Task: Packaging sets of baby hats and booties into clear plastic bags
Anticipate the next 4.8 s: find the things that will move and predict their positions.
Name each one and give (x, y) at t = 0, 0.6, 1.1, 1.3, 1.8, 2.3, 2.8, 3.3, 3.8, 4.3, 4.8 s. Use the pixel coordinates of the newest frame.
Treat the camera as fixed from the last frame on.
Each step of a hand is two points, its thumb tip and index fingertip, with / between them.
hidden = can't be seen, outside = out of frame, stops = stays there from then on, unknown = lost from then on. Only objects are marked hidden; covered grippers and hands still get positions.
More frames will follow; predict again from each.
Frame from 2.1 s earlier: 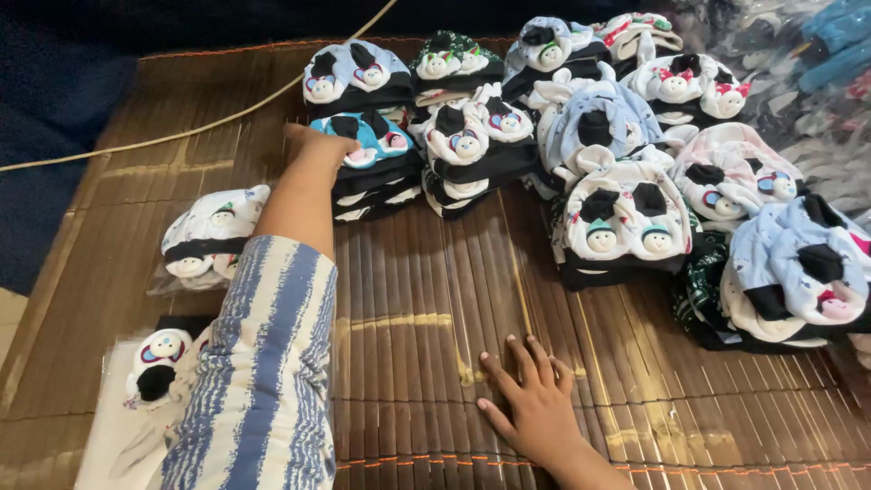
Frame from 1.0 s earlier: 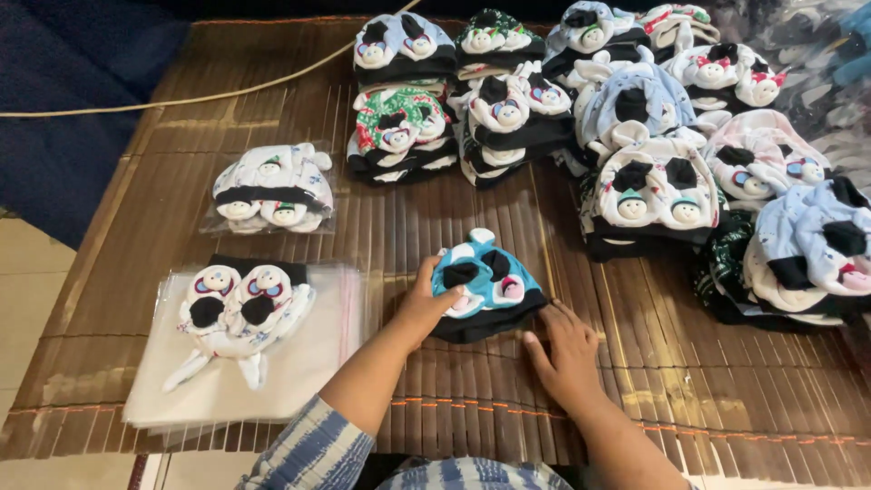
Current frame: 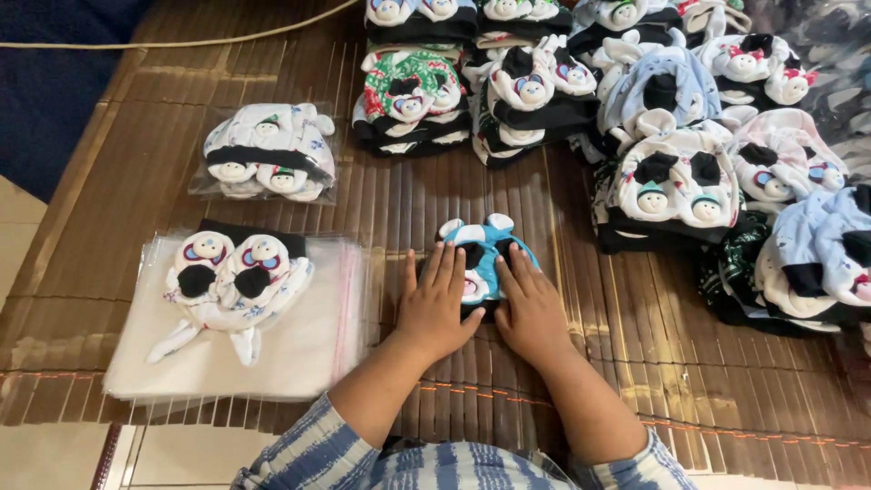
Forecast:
teal baby bootie: (470, 275) (408, 234) (404, 250) stops
teal baby bootie: (514, 260) (530, 254) (562, 260) (562, 263) (571, 269) (571, 269) (571, 269) (571, 269) (571, 269) (571, 269) (567, 263)
left hand: (479, 312)/(461, 252) (391, 246)/(380, 207) (401, 297)/(416, 263) (396, 298)/(409, 255) (443, 281)/(429, 246) (461, 312)/(445, 254) (442, 312)/(455, 269) (424, 276)/(447, 261) (426, 294)/(449, 264) (499, 296)/(500, 250) (488, 322)/(509, 269)
right hand: (504, 303)/(497, 257) (543, 272)/(538, 251) (561, 301)/(550, 266) (561, 306)/(553, 262) (500, 329)/(481, 285) (494, 310)/(491, 289) (498, 310)/(492, 290) (515, 306)/(507, 281) (520, 314)/(503, 285) (508, 309)/(511, 269) (560, 311)/(555, 266)

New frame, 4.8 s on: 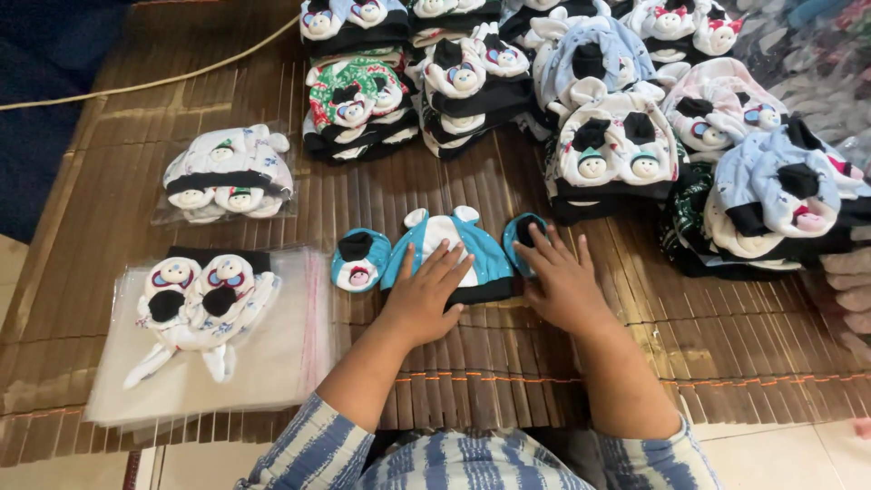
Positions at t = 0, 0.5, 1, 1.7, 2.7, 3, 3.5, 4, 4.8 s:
teal and white baby hat: (448, 259) (451, 255) (454, 238) (455, 244) stops
teal baby bootie: (359, 260) (359, 260) (359, 260) (359, 260) (359, 260) (359, 260) (359, 260) (360, 252) (508, 222)
teal baby bootie: (527, 242) (537, 228) (462, 276) (497, 272) hidden hidden hidden (493, 288) (493, 288)
left hand: (459, 312)/(471, 257) (457, 280)/(463, 255) (450, 251)/(465, 242) (464, 264)/(473, 253) (452, 284)/(469, 271) (453, 288)/(464, 282) (451, 294)/(456, 293) (477, 302)/(482, 273) (445, 288)/(461, 268)
right hand: (529, 290)/(517, 247) (551, 257)/(546, 232) (469, 310)/(447, 292) (483, 291)/(474, 272) (490, 295)/(478, 265) (477, 276)/(468, 245) (453, 269)/(458, 229) (367, 280)/(352, 247) (501, 262)/(501, 234)

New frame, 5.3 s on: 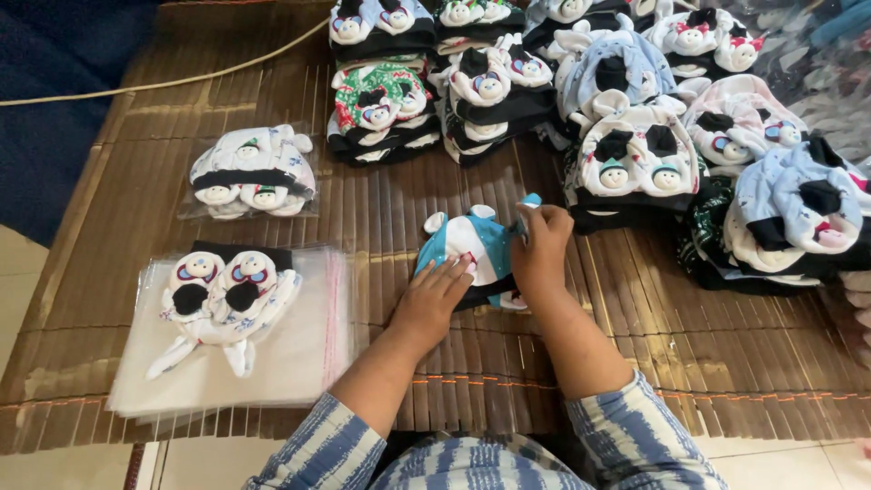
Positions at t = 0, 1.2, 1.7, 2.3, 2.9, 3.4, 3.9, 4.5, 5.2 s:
teal baby bootie: (527, 214) (463, 273) (463, 283) (463, 292) (463, 303) stops
left hand: (457, 293)/(475, 275) (433, 274)/(434, 259) (453, 266)/(441, 269) (435, 287)/(447, 281) (428, 302)/(436, 298) (461, 309)/(459, 305) (455, 308)/(449, 315) (432, 294)/(444, 288) (426, 285)/(443, 280)
right hand: (517, 233)/(519, 205) (465, 304)/(446, 282) (456, 306)/(446, 293) (456, 324)/(452, 299) (523, 297)/(516, 280) (531, 294)/(520, 278) (527, 293)/(520, 276) (523, 293)/(519, 280) (535, 292)/(530, 278)

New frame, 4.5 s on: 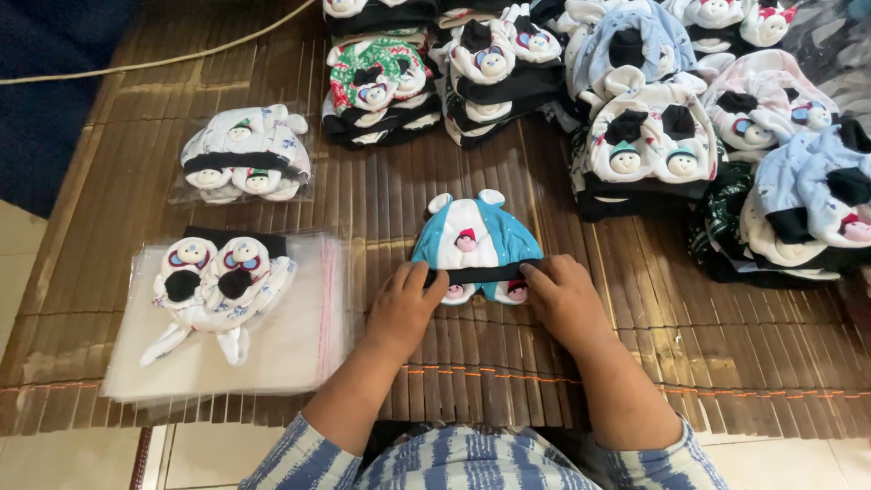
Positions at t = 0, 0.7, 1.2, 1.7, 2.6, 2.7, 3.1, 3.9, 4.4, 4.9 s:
left hand: (430, 281)/(443, 275) (424, 272)/(441, 267) (445, 258)/(448, 247) (468, 249)/(470, 208) (453, 242)/(436, 205) (444, 250)/(409, 225) (452, 249)/(413, 255) (471, 255)/(454, 238) (451, 249)/(449, 248) (297, 291)/(288, 259)
right hand: (524, 281)/(520, 267) (536, 279)/(532, 265) (527, 270)/(530, 257) (474, 245)/(475, 209) (491, 243)/(513, 211) (505, 258)/(537, 224) (511, 256)/(553, 259) (496, 241)/(503, 237) (451, 265)/(442, 236) (467, 266)/(477, 231)

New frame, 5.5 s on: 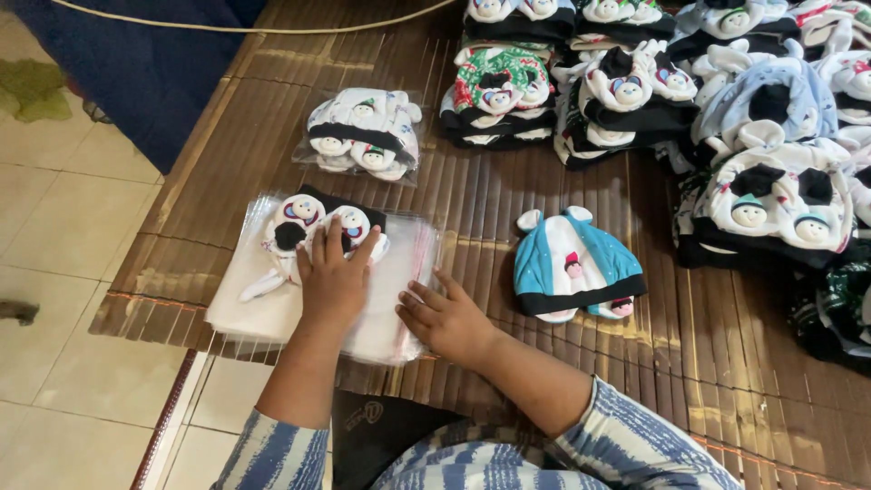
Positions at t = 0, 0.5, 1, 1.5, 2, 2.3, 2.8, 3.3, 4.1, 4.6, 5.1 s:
teal and white baby hat: (574, 264) (574, 264) (574, 264) (574, 264) (574, 264) (574, 264) (566, 265) (600, 281) (585, 273) (572, 255) (584, 264)
teal baby bootie: (555, 313) (555, 313) hidden hidden hidden hidden (546, 313) (574, 327) hidden hidden hidden
teal baby bootie: (614, 308) (614, 308) (614, 308) (614, 308) (614, 308) (610, 310) (605, 313) (637, 333) hidden hidden hidden
clear plastic bag: (327, 283) (340, 285) (407, 296) (521, 289) (494, 243) (485, 235) (458, 250) (476, 248) (467, 250) stops
left hand: (365, 266)/(377, 232) (356, 265)/(373, 233) (348, 273)/(372, 235) (394, 260)/(414, 225) (530, 316)/(543, 283) (517, 313)/(517, 268) (487, 303)/(497, 267) (481, 286)/(500, 261) (579, 286)/(561, 262) (580, 274)/(572, 272) (438, 332)/(445, 301)
right hand: (408, 317)/(400, 310) (425, 322)/(433, 323) (497, 325)/(502, 327) (590, 307)/(588, 302) (548, 305)/(554, 300) (582, 302)/(575, 272) (607, 283)/(635, 281) (637, 291)/(665, 290) (629, 294)/(646, 268) (563, 305)/(575, 259) (596, 298)/(596, 257)

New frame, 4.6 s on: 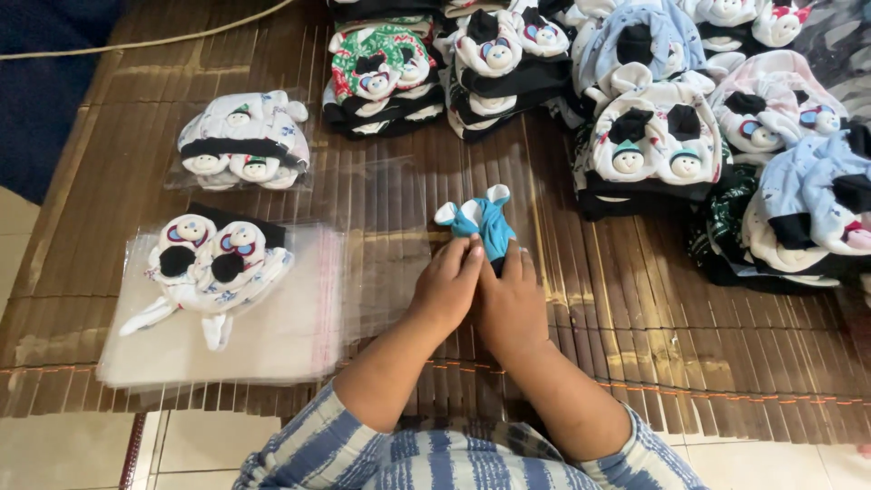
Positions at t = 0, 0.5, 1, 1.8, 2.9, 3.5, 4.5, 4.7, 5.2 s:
teal and white baby hat: (480, 231) (492, 238) (512, 236) (540, 237) (527, 282) (498, 267) (496, 241) (491, 242) (464, 245)
clear plastic bag: (370, 248) (377, 248) (364, 240) (389, 227) (423, 213) (428, 218) (450, 223) (448, 222) (443, 235)
left hand: (481, 252)/(479, 250) (358, 338)/(360, 305) (364, 304)/(361, 294) (427, 284)/(427, 287) (466, 268)/(474, 257) (487, 266)/(491, 250) (517, 295)/(526, 274) (528, 302)/(537, 280) (507, 298)/(511, 254)
right hand: (478, 283)/(478, 237) (505, 270)/(496, 231) (527, 266)/(524, 230) (554, 266)/(551, 230) (553, 311)/(562, 261) (505, 299)/(544, 269) (516, 288)/(552, 274) (519, 289)/(548, 270) (498, 307)/(502, 288)

